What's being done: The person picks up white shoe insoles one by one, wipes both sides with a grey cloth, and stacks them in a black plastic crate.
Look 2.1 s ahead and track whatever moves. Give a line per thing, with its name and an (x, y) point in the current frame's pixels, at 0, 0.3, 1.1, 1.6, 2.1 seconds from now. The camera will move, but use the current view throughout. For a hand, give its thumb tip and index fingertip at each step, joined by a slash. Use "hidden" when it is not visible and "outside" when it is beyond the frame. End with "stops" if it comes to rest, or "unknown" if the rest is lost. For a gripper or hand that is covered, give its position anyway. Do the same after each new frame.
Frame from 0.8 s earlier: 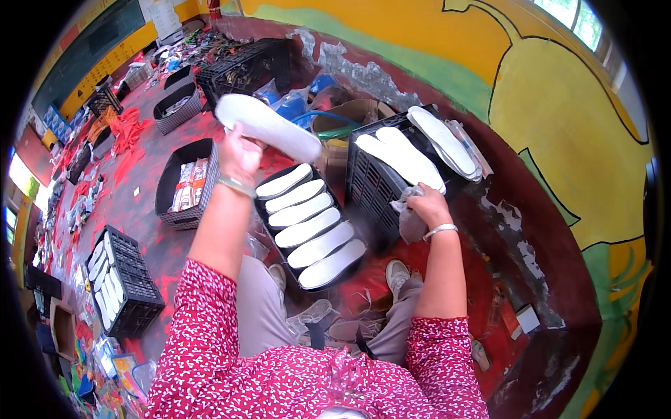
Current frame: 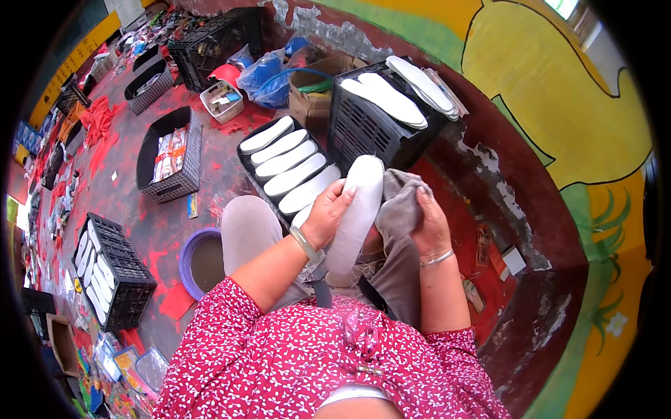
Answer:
white shoe insole: (354, 218) (334, 213) (354, 247) (337, 217) (331, 227)
grey cloth: (398, 204) (353, 205) (371, 199) (377, 180) (342, 187)
left hand: (351, 190)/(362, 184) (339, 194)/(342, 176) (361, 223)/(374, 213) (338, 189)/(345, 188) (329, 188)/(335, 181)
right hand: (419, 189)/(407, 174) (360, 206)/(366, 174) (380, 180)/(384, 170) (390, 166)/(385, 151) (346, 178)/(347, 170)

